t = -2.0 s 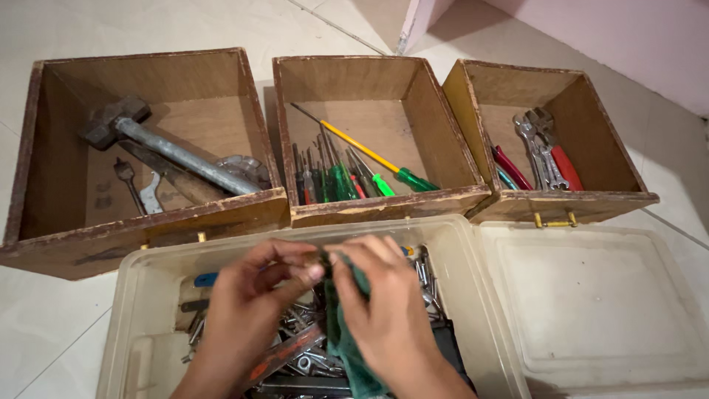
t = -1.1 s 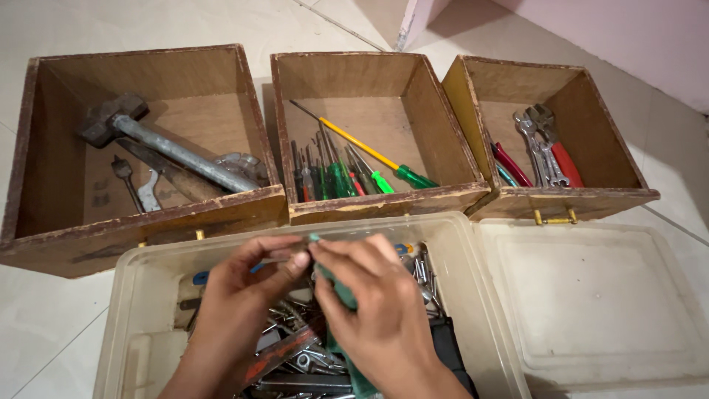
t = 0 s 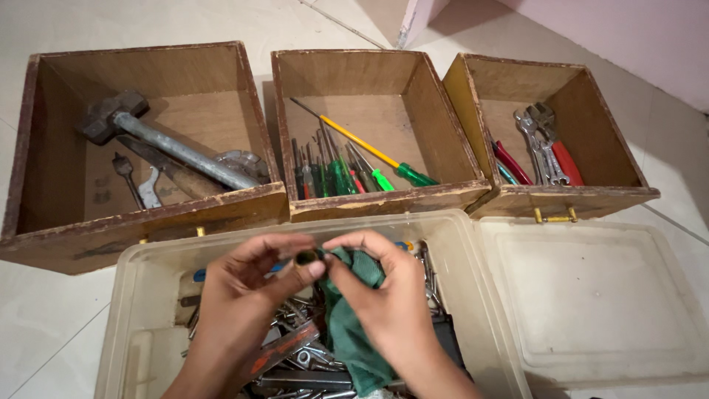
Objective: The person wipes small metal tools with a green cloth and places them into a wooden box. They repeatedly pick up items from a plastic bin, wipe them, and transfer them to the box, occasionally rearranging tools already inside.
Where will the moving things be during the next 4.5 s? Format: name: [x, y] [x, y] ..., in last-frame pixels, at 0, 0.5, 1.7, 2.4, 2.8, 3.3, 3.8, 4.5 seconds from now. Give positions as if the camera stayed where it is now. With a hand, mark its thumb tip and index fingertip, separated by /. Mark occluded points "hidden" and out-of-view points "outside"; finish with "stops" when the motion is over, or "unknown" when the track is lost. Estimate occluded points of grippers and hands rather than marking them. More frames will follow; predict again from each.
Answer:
green cloth: [354, 321] [353, 321] [343, 316] [331, 303] [341, 310] [338, 307] [350, 312] [351, 322]
short brass fitting: [307, 258] [312, 253] [303, 252] [281, 246] [301, 256] [305, 259] [313, 257] [336, 275]
left hand: [311, 273]/[309, 250] [297, 255]/[298, 230] [299, 255]/[304, 242] [292, 250]/[293, 235] [321, 269]/[313, 245] [324, 273]/[316, 251] [319, 272]/[321, 251] [311, 289]/[335, 270]
right hand: [327, 260]/[326, 246] [324, 254]/[328, 244] [318, 266]/[322, 246] [329, 281]/[306, 236] [339, 241]/[331, 236] [349, 241]/[346, 238] [345, 236]/[330, 229] [364, 249]/[340, 249]

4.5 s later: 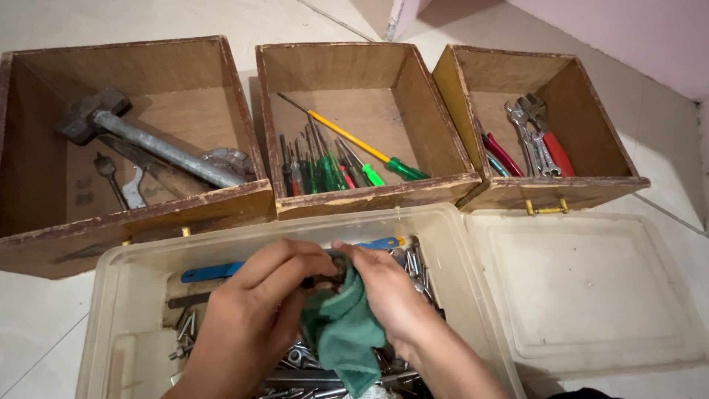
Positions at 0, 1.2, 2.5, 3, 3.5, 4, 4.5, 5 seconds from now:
green cloth: [345, 324] [346, 315] [348, 313] [337, 319] [372, 275] stops
short brass fitting: [325, 277] [287, 241] [295, 253] [269, 230] [33, 182] hidden hidden hidden
left hand: [300, 292]/[323, 272] [262, 242]/[281, 248] [273, 248]/[291, 259] [260, 238]/[265, 229] [51, 200]/[26, 174] [80, 198]/[77, 198] [84, 198]/[88, 192] [72, 176]/[45, 134]
right hand: [355, 249]/[332, 250] [332, 265]/[332, 239] [329, 253]/[344, 236] [306, 267]/[314, 231] [77, 185]/[42, 154] [97, 183]/[87, 180] [88, 183]/[75, 182] [82, 157]/[62, 124]

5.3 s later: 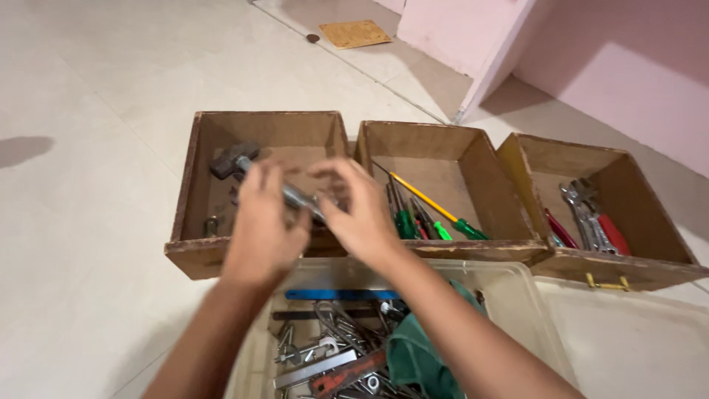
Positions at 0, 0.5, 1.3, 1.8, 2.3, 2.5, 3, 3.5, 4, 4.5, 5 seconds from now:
green cloth: [423, 349] [452, 350] [595, 309] [511, 359] [502, 351] [488, 353] [394, 336] [398, 314] [406, 320] [401, 330] [399, 331]
steel tubular socket wrench: hidden hidden hidden hidden hidden [386, 317] [373, 287] [368, 303] [362, 321] [354, 330] [353, 334]
left hand: [300, 216]/[297, 178] [374, 312]/[381, 304] [369, 332]/[382, 313] [375, 331]/[378, 317] [381, 328]/[388, 306] [400, 328]/[401, 306] [367, 278]/[389, 296] [363, 298]/[387, 305] [364, 289]/[385, 294] [356, 295]/[375, 290] [358, 296]/[378, 298]
right hand: [322, 197]/[313, 173] [449, 353]/[442, 318] [619, 258]/[616, 271] [469, 315]/[493, 306] [463, 321]/[481, 295] [449, 313]/[463, 294] [391, 323]/[405, 293] [378, 330]/[397, 292] [406, 314]/[398, 284] [391, 326]/[385, 294] [387, 336]/[383, 303]

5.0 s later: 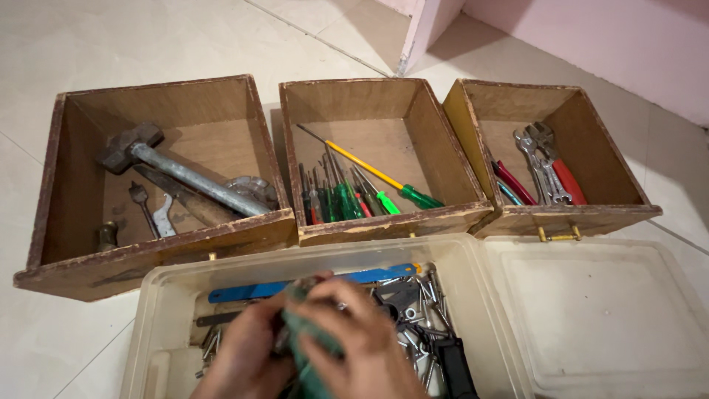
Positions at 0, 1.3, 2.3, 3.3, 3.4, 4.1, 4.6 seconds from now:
green cloth: [310, 338] [318, 337] [338, 340] [347, 341] [346, 336] [308, 346] [319, 337]
steel tubular socket wrench: [282, 332] [291, 332] [308, 300] [310, 281] [311, 284] [294, 285] [296, 290]
left hand: [287, 289]/[311, 288] [278, 276]/[304, 276] [288, 274]/[302, 272] [298, 272]/[318, 256] [298, 271]/[324, 257] [275, 263]/[312, 249] [275, 264]/[308, 262]
right hand: [303, 341]/[295, 304] [309, 340]/[303, 304] [336, 301]/[333, 270] [338, 301]/[329, 273] [341, 297]/[334, 269] [293, 350]/[281, 320] [307, 339]/[291, 312]

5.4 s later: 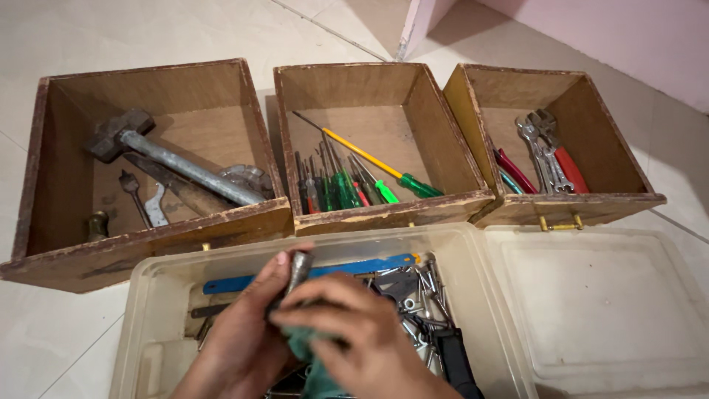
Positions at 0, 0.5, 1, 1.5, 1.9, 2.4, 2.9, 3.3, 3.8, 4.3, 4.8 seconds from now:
green cloth: [311, 352] [313, 327] [319, 321] [346, 320] [350, 314] [343, 327] [355, 310] [357, 308] [359, 328] [356, 327] [389, 294]
steel tubular socket wrench: [295, 283] [296, 282] [305, 293] [303, 280] [302, 269] [288, 270] [286, 268] [288, 264] [290, 274] [278, 255] [168, 220]
left hand: [275, 258]/[307, 255] [273, 251]/[324, 242] [292, 268]/[328, 272] [317, 272]/[327, 268] [312, 263]/[323, 262] [297, 261]/[297, 262] [295, 254]/[295, 265] [287, 249]/[299, 270] [288, 263]/[293, 289] [280, 239]/[286, 258] [161, 209]/[172, 215]
right hand: [316, 334]/[283, 309] [297, 336]/[278, 314] [314, 320]/[294, 294] [339, 268]/[336, 251] [360, 260]/[356, 246] [331, 287]/[332, 262] [344, 272]/[339, 254] [350, 266]/[347, 254] [334, 289]/[339, 276] [354, 288]/[355, 265] [185, 258]/[187, 212]

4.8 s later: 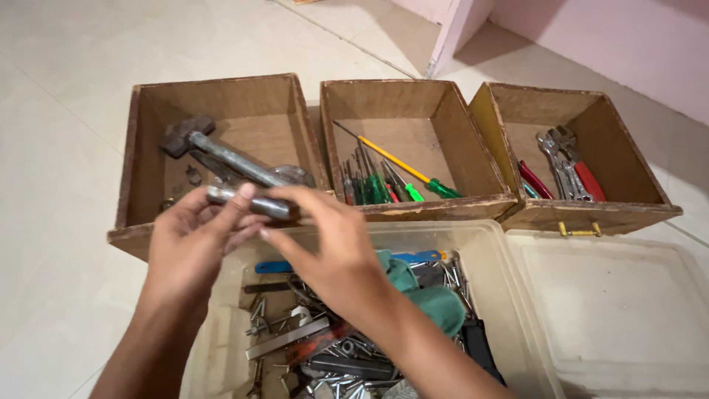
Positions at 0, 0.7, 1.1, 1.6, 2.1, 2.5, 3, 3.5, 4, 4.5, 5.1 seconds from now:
steel tubular socket wrench: [251, 202] [196, 190] hidden hidden hidden hidden hidden hidden hidden hidden outside
large wooden drawer with hammer: [219, 162] [219, 162] [219, 162] [227, 159] [211, 160] [121, 177] [70, 253] [49, 287] [53, 269] [48, 252] [54, 253]
left hand: [244, 194]/[248, 201] [198, 209]/[191, 193] [201, 208]/[192, 192] [235, 214]/[208, 201] [217, 226]/[195, 225] [162, 232]/[157, 233] [201, 293]/[194, 298] [191, 346]/[184, 328] [73, 357]/[90, 332] [166, 169]/[150, 180] [188, 193]/[172, 177]
right hand: [269, 231]/[271, 195] [200, 189]/[209, 186] [205, 195]/[201, 195] [213, 189]/[222, 181] [241, 218]/[232, 200] [211, 202]/[191, 191] [186, 249]/[199, 233] [186, 263]/[180, 248] [208, 206]/[202, 193] [169, 224]/[174, 224] [172, 237]/[185, 227]

